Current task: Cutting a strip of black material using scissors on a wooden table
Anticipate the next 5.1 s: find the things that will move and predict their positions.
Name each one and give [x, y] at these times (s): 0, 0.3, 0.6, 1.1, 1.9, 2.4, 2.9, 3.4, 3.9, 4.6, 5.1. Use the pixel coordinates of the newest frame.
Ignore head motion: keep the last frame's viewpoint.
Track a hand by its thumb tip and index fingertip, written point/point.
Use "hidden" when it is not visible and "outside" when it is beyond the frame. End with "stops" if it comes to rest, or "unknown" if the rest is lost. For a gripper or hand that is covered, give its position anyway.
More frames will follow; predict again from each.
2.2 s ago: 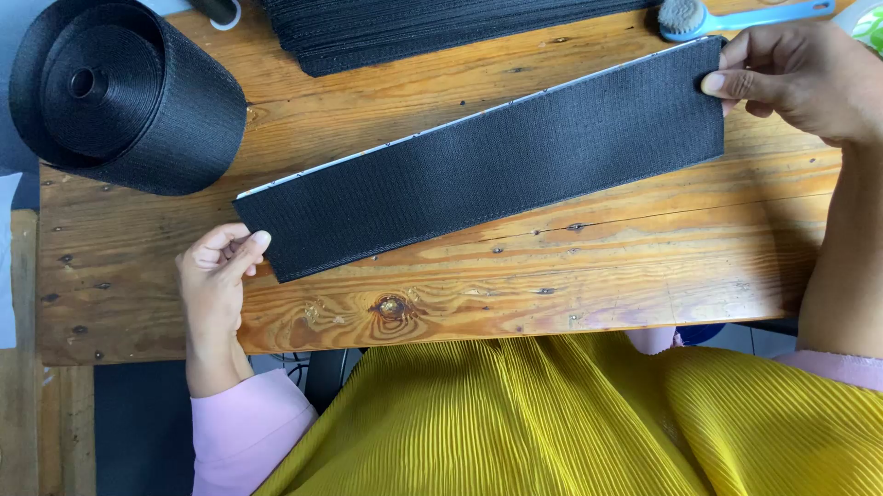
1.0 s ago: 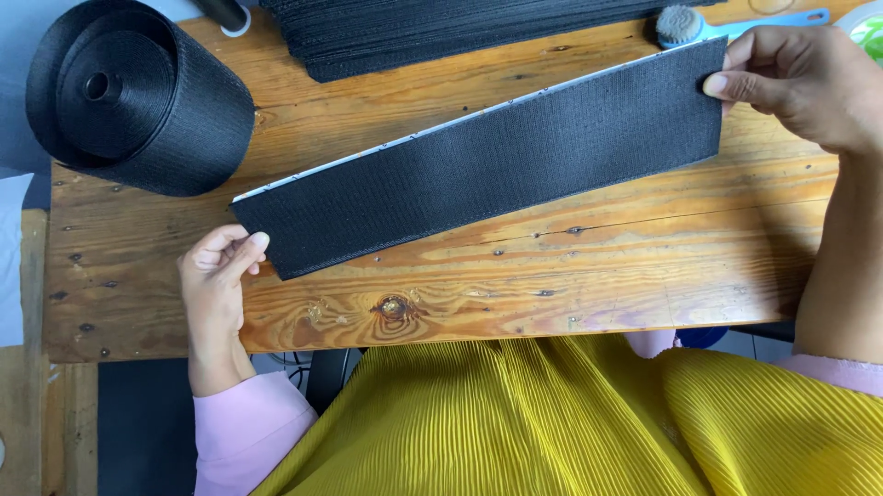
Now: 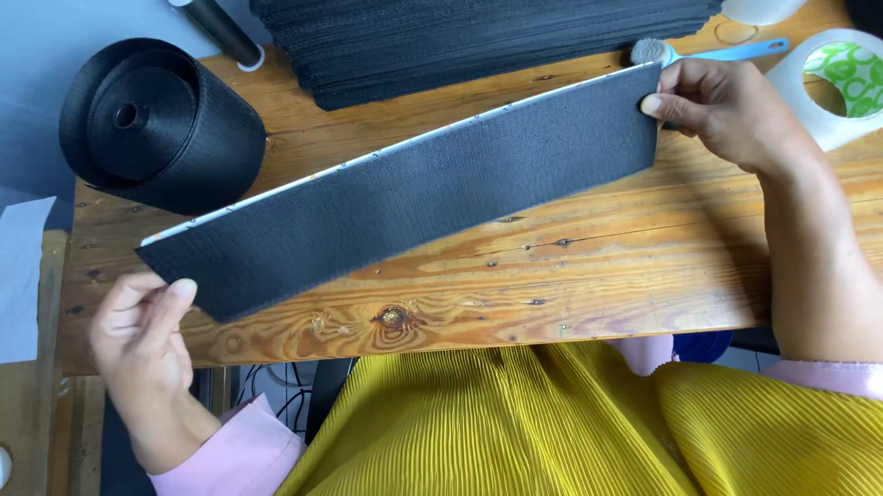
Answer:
black fabric strip with embossed logo: [425, 187] [435, 179] [436, 219] [448, 204] [437, 194] [437, 192] [419, 212] [423, 228] [413, 226] [454, 232] [450, 241]
left hand: [185, 285]/[173, 284] [194, 276]/[182, 283] [192, 287]/[214, 286] [270, 259]/[238, 220] [239, 260]/[220, 260] [232, 261]/[218, 247] [229, 290]/[216, 285] [228, 309]/[220, 284] [128, 250]/[144, 111] [585, 152]/[520, 150] [571, 165]/[536, 163]
right hand: [646, 104]/[659, 109] [661, 85]/[671, 81] [683, 101]/[665, 124] [642, 137]/[635, 86] [639, 148]/[650, 134] [640, 140]/[664, 134] [598, 150]/[611, 146] [591, 163]/[585, 149] [589, 156]/[586, 144] [579, 169]/[572, 152] [610, 131]/[598, 119]

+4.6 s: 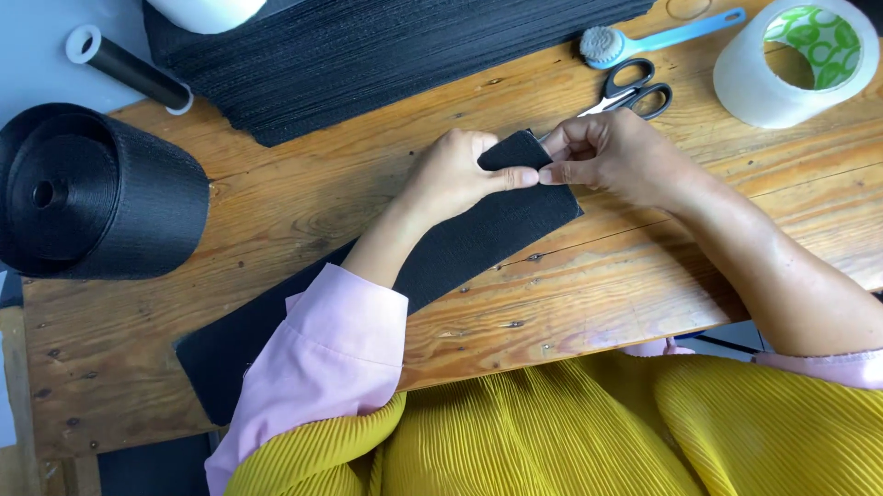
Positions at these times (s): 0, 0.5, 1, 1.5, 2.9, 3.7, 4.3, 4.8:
left hand: [540, 171]/[472, 176] [531, 180]/[495, 181] [527, 182]/[492, 182] [525, 185]/[475, 183] [522, 189]/[507, 173] [518, 191]/[492, 151] [519, 193]/[511, 166] [518, 191]/[511, 160]
right hand: [540, 181]/[530, 164] [566, 141]/[552, 128] [604, 106]/[597, 102] [551, 184]/[568, 205] [547, 194]/[566, 207] [564, 201]/[565, 213] [557, 207]/[567, 214] [561, 188]/[566, 213]

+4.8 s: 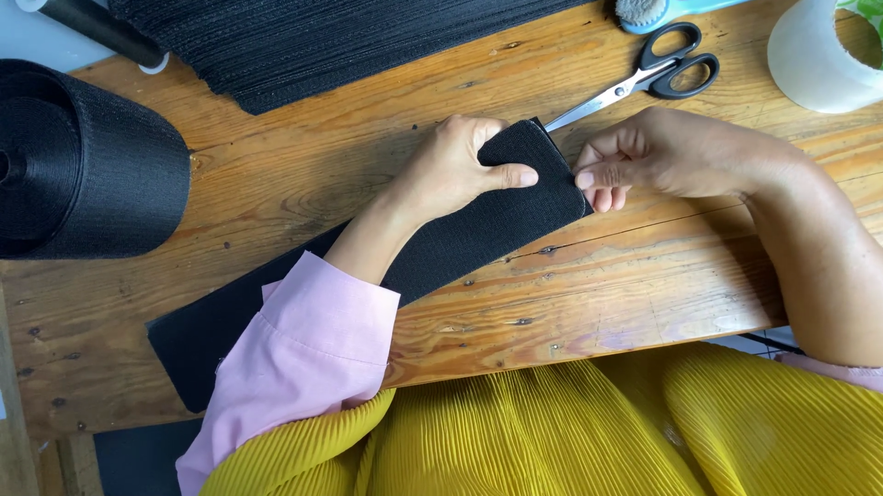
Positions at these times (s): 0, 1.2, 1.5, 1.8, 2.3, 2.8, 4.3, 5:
left hand: [536, 177]/[530, 140] [538, 179]/[507, 172] [535, 181]/[516, 167] [536, 180]/[516, 166] [537, 179]/[491, 171] stops
right hand: [585, 175]/[588, 203] [548, 164]/[578, 176] [553, 174]/[582, 186] [555, 179]/[586, 192] [551, 175]/[591, 193] [553, 134]/[565, 147] [572, 168]/[579, 196] [571, 192]/[581, 199]

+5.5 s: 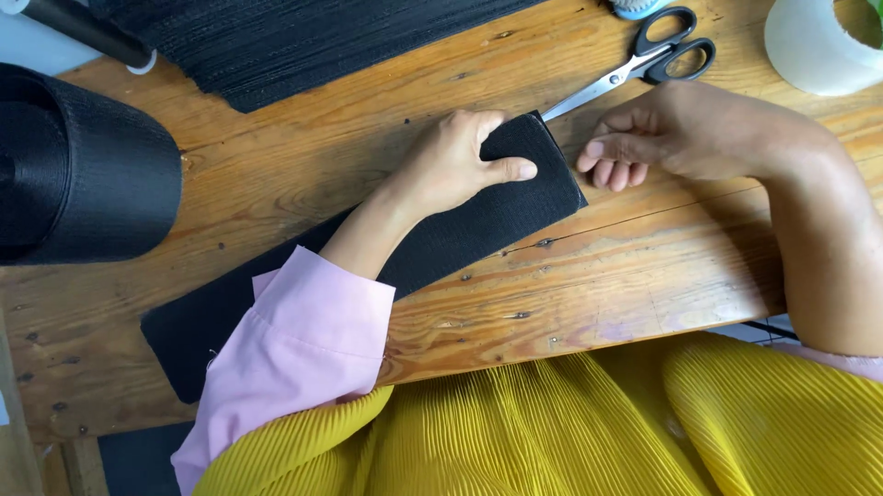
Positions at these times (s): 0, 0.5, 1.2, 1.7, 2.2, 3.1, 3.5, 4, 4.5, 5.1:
left hand: [533, 172]/[507, 115] [536, 169]/[518, 130] [536, 167]/[516, 147] [533, 164]/[524, 141] [536, 160]/[496, 157] [532, 181]/[524, 130] [530, 172]/[506, 131] [533, 168]/[510, 152] [531, 170]/[514, 136] [532, 167]/[523, 130]
right hand: [596, 145]/[584, 173] [594, 142]/[578, 167] [563, 174]/[595, 198] [553, 166]/[592, 187] [554, 164]/[591, 185] [561, 185]/[595, 206] [573, 157]/[594, 192] [609, 105]/[624, 126] [604, 114]/[614, 128] [605, 113]/[606, 120]

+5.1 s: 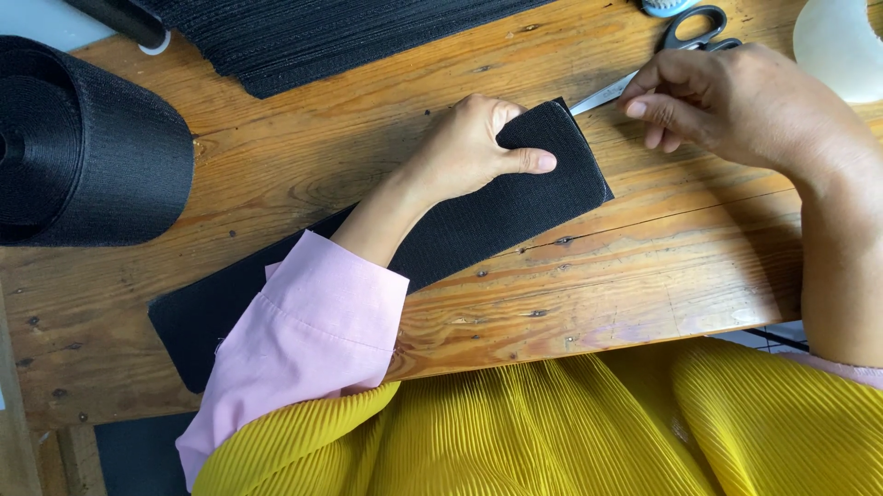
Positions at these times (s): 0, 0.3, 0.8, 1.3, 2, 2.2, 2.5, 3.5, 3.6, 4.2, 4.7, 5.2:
black fabric strip with embossed logo: [417, 244] [416, 246] [409, 259] [388, 284] [381, 238] [383, 238] [374, 233] [373, 231] [376, 232] [382, 224] stops
left hand: [557, 162]/[547, 124] [556, 164]/[546, 132] [559, 166]/[542, 139] [546, 198]/[490, 196] [508, 119]/[480, 120] [506, 115]/[472, 122] [494, 108]/[469, 116] [501, 93]/[447, 111] [505, 91]/[451, 110] [507, 92]/[445, 108] [510, 92]/[443, 101] [513, 88]/[449, 106]
right hand: [633, 109]/[634, 116] [578, 179]/[620, 196] [573, 180]/[619, 192] [542, 224]/[583, 240] [604, 114]/[595, 118] [603, 117]/[591, 118] [600, 115]/[590, 112] [588, 94]/[571, 99] [578, 100]/[564, 107] [556, 125]/[550, 132] [558, 132]/[556, 137] [591, 96]/[580, 93]

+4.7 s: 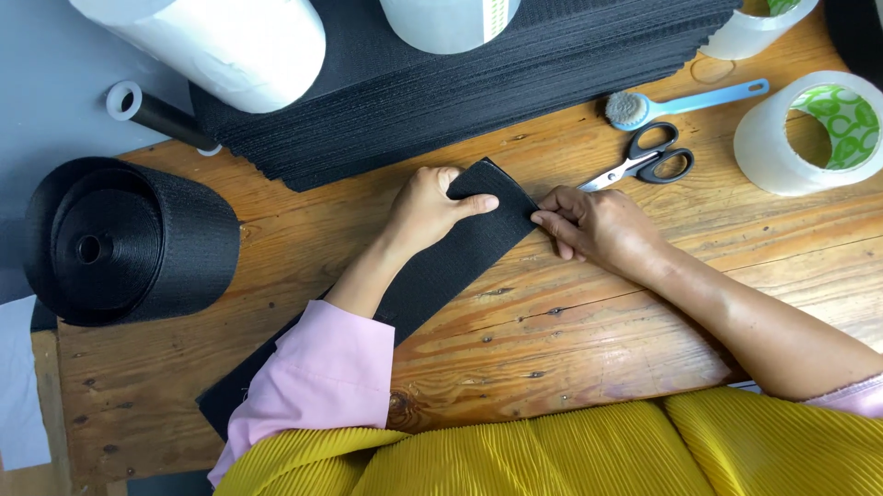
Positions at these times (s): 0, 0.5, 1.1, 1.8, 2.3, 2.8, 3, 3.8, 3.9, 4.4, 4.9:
black fabric strip with embossed logo: [399, 295] [396, 300] [399, 296] [398, 296] [394, 300] [382, 320] [384, 316] [374, 321] stops
black-handled scissors: [622, 169] [622, 169] [622, 169] [632, 159] [627, 162] [609, 165] [608, 163] [578, 214] [580, 232] [558, 252] [611, 162]
left hand: [501, 193]/[448, 202] [503, 191]/[452, 205] [494, 198]/[459, 206] [494, 198]/[477, 202] [489, 204]/[471, 208] [474, 224]/[454, 227] [477, 218]/[441, 228] [469, 219]/[467, 214] [467, 218]/[465, 212] [466, 218]/[457, 219] [468, 218]/[466, 215]
right hand: [541, 220]/[540, 221] [565, 195]/[557, 190] [648, 167]/[629, 161] [679, 164]/[659, 136] [668, 168]/[662, 144] [653, 176]/[650, 146] [649, 177]/[648, 149] [595, 248]/[590, 234] [587, 264]/[590, 246] [572, 296]/[592, 264] [637, 196]/[668, 159]

